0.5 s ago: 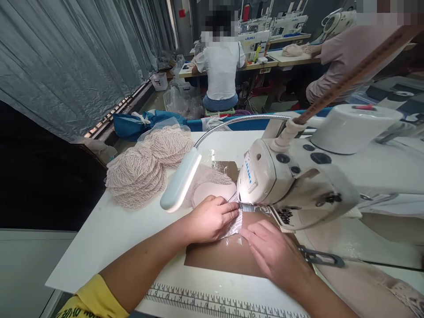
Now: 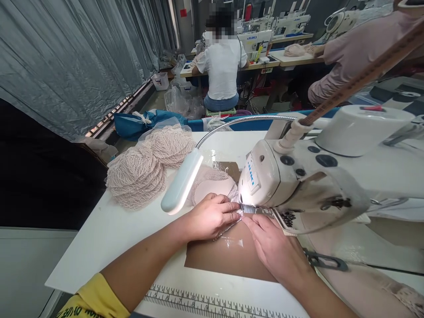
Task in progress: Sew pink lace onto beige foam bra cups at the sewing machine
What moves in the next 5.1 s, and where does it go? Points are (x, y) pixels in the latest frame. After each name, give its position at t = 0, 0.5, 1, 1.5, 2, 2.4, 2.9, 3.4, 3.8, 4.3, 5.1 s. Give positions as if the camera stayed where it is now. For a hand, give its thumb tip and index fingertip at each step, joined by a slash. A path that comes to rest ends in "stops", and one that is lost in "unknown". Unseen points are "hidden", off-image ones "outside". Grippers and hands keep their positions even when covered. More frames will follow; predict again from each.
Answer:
beige foam bra cup with pink lace: (216, 191) (212, 187) (220, 205) (214, 203) (213, 200) (212, 198) (213, 194) (213, 186) (210, 186) (224, 244) (219, 265)
black thread snips: (325, 261) (325, 261) (325, 261) (325, 261) (325, 261) (325, 261) (325, 261) (325, 261) (312, 258) (298, 255) (265, 245)
left hand: (236, 223)/(242, 217) (229, 216)/(239, 208) (231, 232)/(222, 224) (239, 237)/(242, 226) (240, 234)/(242, 222) (240, 232)/(245, 217) (238, 226)/(243, 215) (234, 217)/(239, 202) (229, 216)/(232, 199) (233, 315)/(249, 311) (229, 236)/(228, 226)
right hand: (259, 227)/(242, 215) (257, 227)/(243, 214) (260, 227)/(247, 215) (261, 234)/(244, 224) (259, 233)/(246, 224) (258, 237)/(243, 231) (258, 235)/(242, 223) (254, 228)/(241, 215) (288, 248)/(276, 240) (314, 262)/(290, 248) (267, 251)/(251, 230)

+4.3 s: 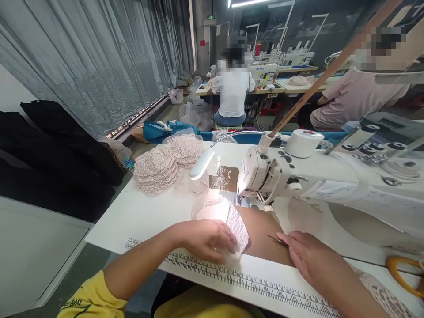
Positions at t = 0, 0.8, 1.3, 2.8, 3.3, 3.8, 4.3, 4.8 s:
beige foam bra cup with pink lace: (223, 219) (218, 235) (218, 243) (218, 251) (219, 252) (218, 251) (224, 252) (227, 254)
black thread snips: (282, 241) (253, 223) (236, 218) (237, 223) (243, 220) (236, 221) (241, 221) (243, 225)
left hand: (226, 262)/(238, 262) (228, 213)/(228, 211) (229, 221)/(233, 221) (232, 226)/(229, 232) (231, 227)/(233, 230) (232, 229)/(229, 232) (221, 230)/(225, 219) (217, 220)/(217, 207)
right hand: (294, 247)/(277, 237) (254, 227)/(245, 215) (234, 219)/(228, 214) (233, 223)/(224, 218) (239, 221)/(235, 218) (231, 222)/(226, 222) (232, 221)/(232, 227) (233, 224)/(232, 231)

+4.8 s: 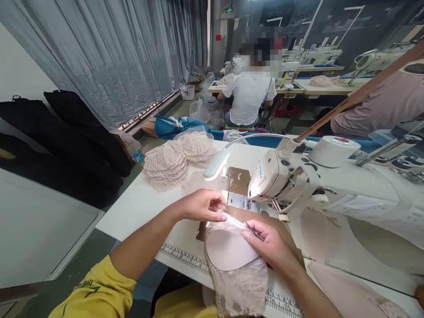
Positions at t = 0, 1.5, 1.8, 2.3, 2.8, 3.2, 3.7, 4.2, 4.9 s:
beige foam bra cup with pink lace: (235, 259) (236, 264) (234, 257) (258, 272) (253, 274) (257, 270) stops
beige foam bra cup with pink lace: (200, 183) (200, 183) (205, 185) (202, 225) (200, 234) (205, 233) (208, 230) (210, 234) (210, 224)
black thread snips: (254, 231) (248, 229) (260, 231) (268, 236) (241, 222) (248, 217) (240, 221) (249, 224) (246, 216)
left hand: (226, 223)/(226, 209) (245, 234)/(224, 234) (226, 201)/(220, 202) (224, 205)/(218, 207) (231, 225)/(231, 213) (233, 224)/(235, 223) (236, 227)/(232, 228) (213, 227)/(209, 222) (231, 217)/(230, 217)
right hand: (242, 229)/(240, 236) (240, 228)/(234, 228) (247, 229)/(246, 215) (256, 235)/(253, 238) (231, 220)/(233, 231) (249, 215)/(238, 210) (236, 221)/(231, 220) (235, 222)/(239, 233) (239, 216)/(235, 213)

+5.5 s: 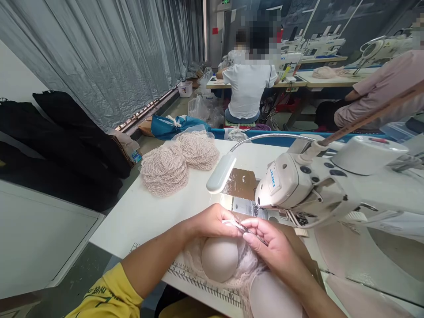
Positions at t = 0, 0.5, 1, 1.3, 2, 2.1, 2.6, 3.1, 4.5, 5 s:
beige foam bra cup with pink lace: (273, 296) (273, 296) (273, 296) (273, 296) (209, 251) (184, 207) (164, 168) (162, 163) stops
beige foam bra cup with pink lace: (221, 258) (222, 259) (224, 258) (218, 253) (178, 237) (164, 195) (162, 172) hidden hidden hidden
black thread snips: (252, 233) (249, 232) (252, 233) (281, 244) (243, 224) (224, 196) (222, 200) (385, 300) hidden (214, 256)
bra cup with loose pink lace: (361, 299) (361, 299) (361, 299) (361, 299) hidden hidden hidden outside (168, 308) (169, 308)
bra cup with loose pink lace: (335, 249) (335, 249) (335, 249) (335, 249) (335, 249) (335, 249) (335, 249) (335, 249) (167, 217) (165, 241)
left hand: (243, 237)/(231, 237) (247, 235)/(237, 237) (238, 235)/(234, 229) (230, 224)/(225, 224) (177, 219)/(178, 219) (161, 191)/(164, 190) (177, 178)/(174, 158) (228, 242)/(234, 226) (186, 257)/(197, 248) (203, 300)/(213, 281)
right hand: (244, 232)/(238, 227) (241, 231)/(238, 222) (243, 231)/(242, 235) (264, 243)/(262, 230) (224, 224)/(219, 214) (209, 201)/(204, 191) (218, 204)/(208, 201) (388, 303)/(376, 298) unknown

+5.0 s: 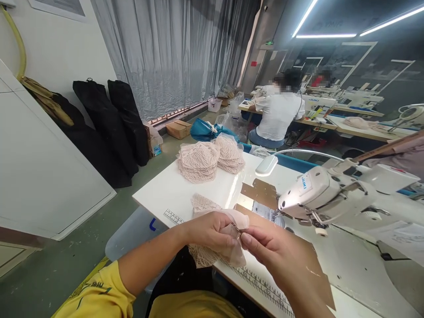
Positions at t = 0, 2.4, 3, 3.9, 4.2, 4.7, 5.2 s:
black thread snips: (241, 232) (346, 286) stops
bra cup with loose pink lace: (219, 240) (292, 275) (282, 292) (278, 284) (280, 253) (291, 267) (275, 260)
bra cup with loose pink lace: (204, 208) (186, 189) stops
left hand: (243, 245)/(244, 244) (231, 245)/(233, 253) (258, 295)/(260, 290) (258, 254)/(241, 276) (256, 260)/(267, 257) (244, 290)/(250, 264) (260, 283)/(251, 272)
right hand: (243, 234)/(236, 244) (314, 298)/(312, 294) (279, 285)/(273, 254) (283, 274)/(267, 276) (278, 274)/(273, 280) (282, 274)/(282, 275) (268, 262)/(269, 276)

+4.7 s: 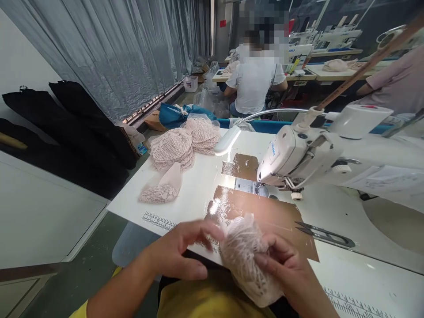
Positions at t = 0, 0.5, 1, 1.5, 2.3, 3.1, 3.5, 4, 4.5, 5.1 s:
bra cup with loose pink lace: (248, 258) (237, 259) (238, 258) (242, 256) (247, 256) (235, 192) (236, 200) (235, 192) (236, 188) (212, 193)
left hand: (213, 286)/(222, 254) (234, 271)/(229, 258) (235, 249)/(236, 243) (238, 239)/(236, 245) (254, 234)/(244, 237) (254, 209)/(249, 214) (257, 200)/(257, 199) (256, 195)/(258, 191) (251, 192)/(255, 185) (179, 185)/(177, 181)
right hand: (257, 253)/(259, 253) (243, 244)/(247, 256) (245, 239)/(246, 252) (254, 238)/(248, 235) (254, 226)/(257, 239) (269, 208)/(256, 211) (275, 209)/(255, 202) (273, 210)/(255, 197) (271, 207)/(257, 197) (263, 205)/(257, 199)

